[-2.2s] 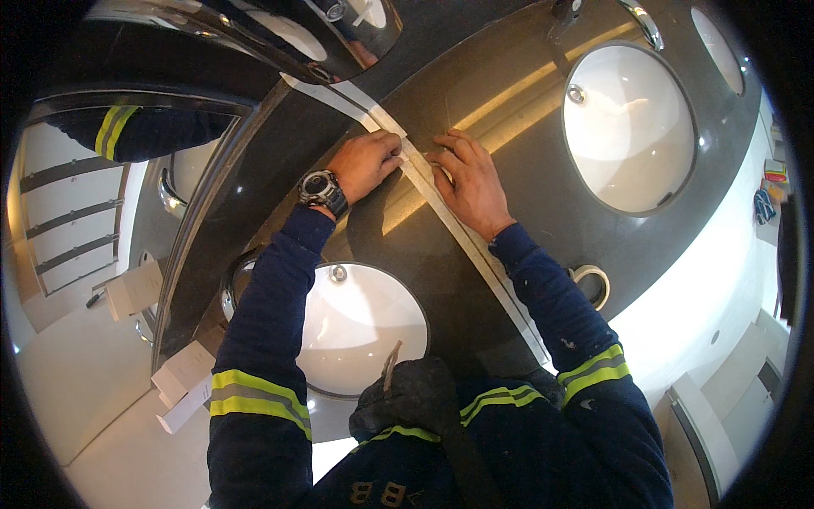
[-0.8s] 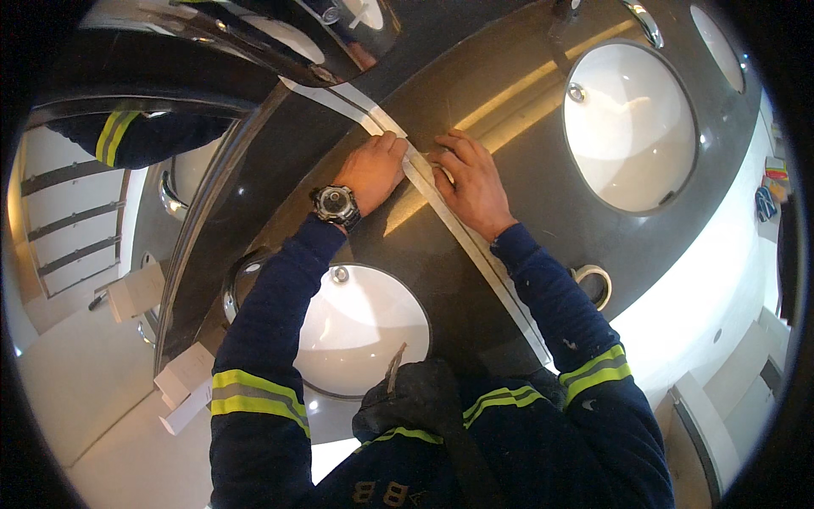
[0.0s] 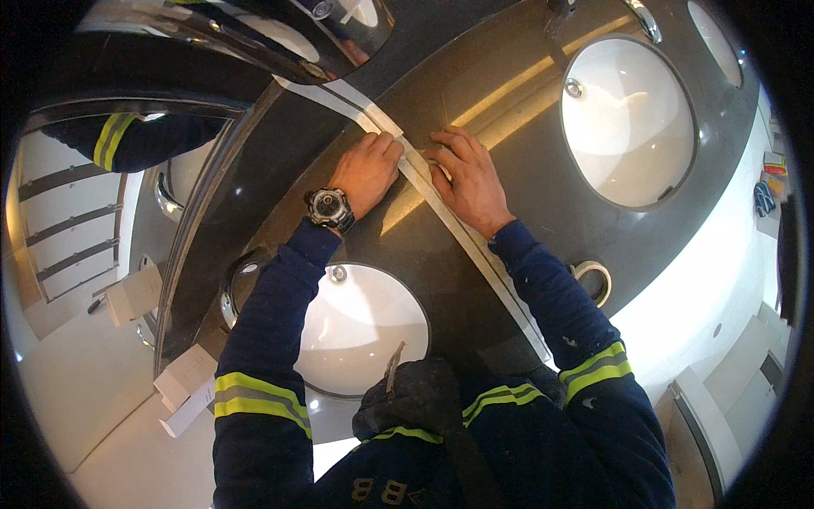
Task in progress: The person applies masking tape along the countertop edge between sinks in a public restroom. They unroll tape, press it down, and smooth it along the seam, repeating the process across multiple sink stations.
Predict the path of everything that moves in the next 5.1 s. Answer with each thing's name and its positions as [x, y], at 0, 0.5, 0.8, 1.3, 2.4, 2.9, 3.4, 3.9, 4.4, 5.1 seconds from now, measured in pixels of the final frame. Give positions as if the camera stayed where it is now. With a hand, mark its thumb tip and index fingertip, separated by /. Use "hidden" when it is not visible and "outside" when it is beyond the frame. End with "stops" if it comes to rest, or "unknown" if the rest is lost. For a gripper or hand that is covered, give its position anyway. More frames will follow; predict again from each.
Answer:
left hand: [393, 163]/[393, 152] [383, 159]/[380, 152] [375, 155]/[370, 148] [372, 166]/[370, 156] [374, 160]/[378, 130] [374, 161]/[378, 130] [375, 163]/[382, 133] [375, 166]/[382, 135] [385, 178]/[394, 143] [406, 206]/[399, 152]
right hand: [436, 166]/[432, 155] [435, 166]/[431, 155] [436, 167]/[433, 155] [436, 167]/[435, 156] [401, 154]/[397, 151] [405, 159]/[400, 155] [404, 160]/[401, 157] [405, 163]/[402, 158] [424, 178]/[412, 166] [446, 163]/[432, 146]

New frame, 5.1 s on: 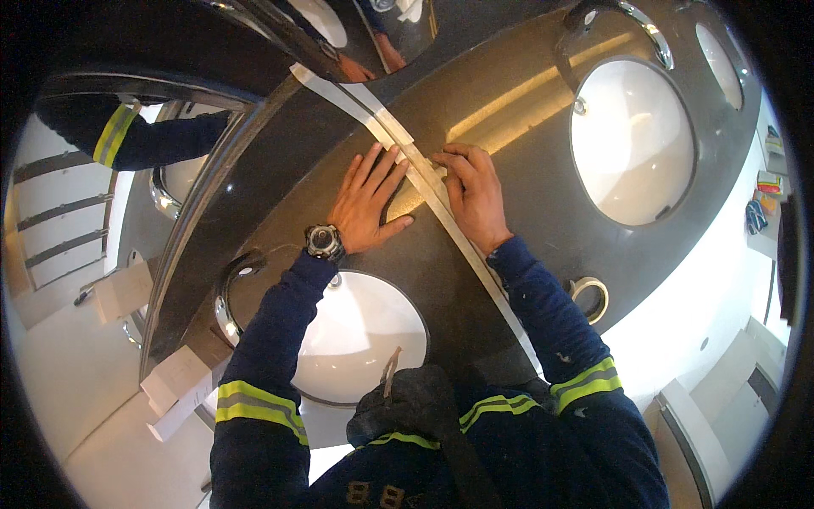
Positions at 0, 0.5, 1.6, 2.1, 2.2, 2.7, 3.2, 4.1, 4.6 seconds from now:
roll of masking tape: [588, 300] [588, 300] [588, 300] [588, 300] [588, 300] [588, 300] [592, 275] hidden hidden
left hand: [410, 216]/[406, 160] [437, 219]/[425, 155] [531, 374]/[537, 336] [526, 327]/[534, 300] [518, 327]/[532, 300] [535, 366]/[531, 351] [544, 258]/[529, 234] [776, 320]/[776, 308] unknown
right hand: [454, 174]/[441, 157] [473, 160]/[463, 139] [614, 398]/[625, 388] [643, 424]/[651, 415] [643, 424]/[652, 415] [626, 356]/[634, 339] [595, 292]/[595, 280] [764, 322]/[773, 315] unknown

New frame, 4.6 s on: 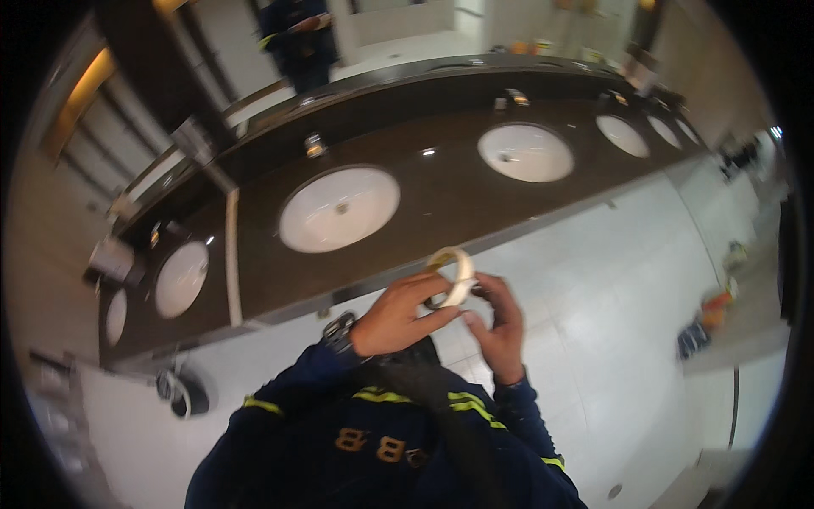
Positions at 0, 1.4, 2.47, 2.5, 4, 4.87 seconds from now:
roll of masking tape: [452, 277] [669, 213] [701, 173] [701, 172] [686, 137] [653, 126]
left hand: [456, 313]/[454, 296] [665, 202]/[661, 207] [682, 163]/[679, 160] [680, 162]/[676, 159] [680, 130]/[679, 132] [646, 118]/[646, 120]
right hand: [459, 315]/[473, 276] [657, 229]/[663, 224] [698, 183]/[700, 182] [699, 182]/[701, 181] [690, 147]/[688, 143] [641, 56]/[647, 48]

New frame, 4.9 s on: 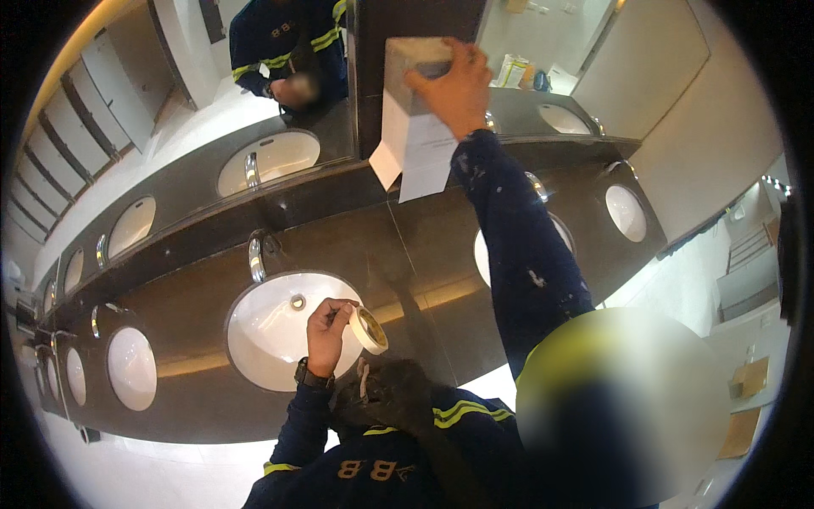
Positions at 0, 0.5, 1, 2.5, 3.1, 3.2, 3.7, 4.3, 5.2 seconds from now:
roll of masking tape: [369, 330] [368, 328] [383, 343] [373, 315] [414, 320] [416, 323] [407, 295] [400, 228] [409, 259]
open white and gray cardboard box: [418, 115] [540, 69] [655, 203] [601, 239] stops
left hand: [349, 307]/[352, 308] [349, 308]/[352, 308] [339, 331]/[341, 332] [359, 291]/[359, 292] [406, 306]/[404, 302] [408, 312]/[408, 307] [401, 258]/[399, 255] [389, 179]/[386, 177] [386, 214]/[386, 210]
right hand: [407, 77]/[450, 38] [632, 4]/outside [654, 239]/[664, 248] [380, 339]/[382, 316] [416, 332]/[420, 320] [415, 329]/[419, 314] [414, 294]/[413, 292] [400, 206]/[398, 220] [401, 230]/[404, 230]

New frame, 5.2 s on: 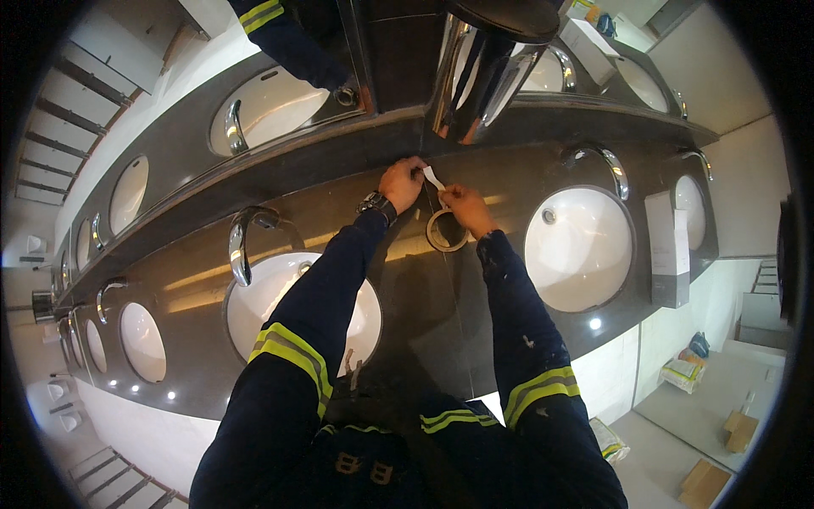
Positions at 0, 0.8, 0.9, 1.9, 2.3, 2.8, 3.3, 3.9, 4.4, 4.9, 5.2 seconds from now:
roll of masking tape: [448, 230] [453, 222] [452, 221] [456, 216] [482, 306] outside outside outside outside [543, 417] [500, 366]
left hand: [422, 171]/[423, 165] [427, 207]/[427, 196] [440, 231]/[441, 215] [438, 236]/[426, 206] [471, 266]/[482, 216] [542, 479]/[594, 471] [588, 506]/[611, 486] [584, 480]/[597, 459] [592, 508]/outside [536, 450]/[528, 432] [506, 417]/[493, 403]
right hand: [440, 193]/[444, 189] [442, 160]/[443, 159] [441, 161]/[442, 160] [470, 200]/[470, 190] [556, 291]/[565, 277] unknown

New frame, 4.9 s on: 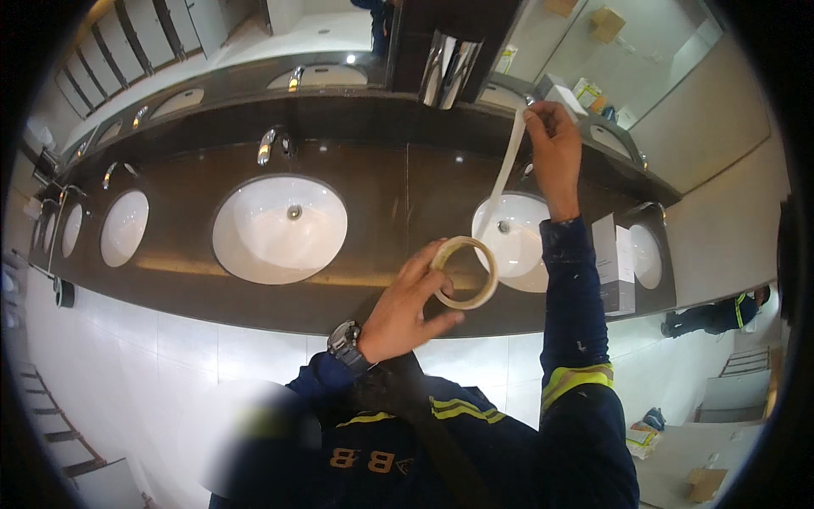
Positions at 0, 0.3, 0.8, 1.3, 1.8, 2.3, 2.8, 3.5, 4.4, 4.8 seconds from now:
roll of masking tape: [464, 272] [432, 265] [424, 277] [423, 260] stops
left hand: [460, 319]/[451, 292] [432, 297]/[422, 280] [434, 284]/[427, 283] [432, 253]/[427, 249] [428, 245]/[422, 243] [425, 243]/[420, 240] [425, 247]/[417, 244] stops
right hand: [531, 113]/[531, 111] [474, 143]/[475, 143] [429, 152]/[429, 151] [416, 150]/[417, 148] [418, 155]/[411, 150] stops

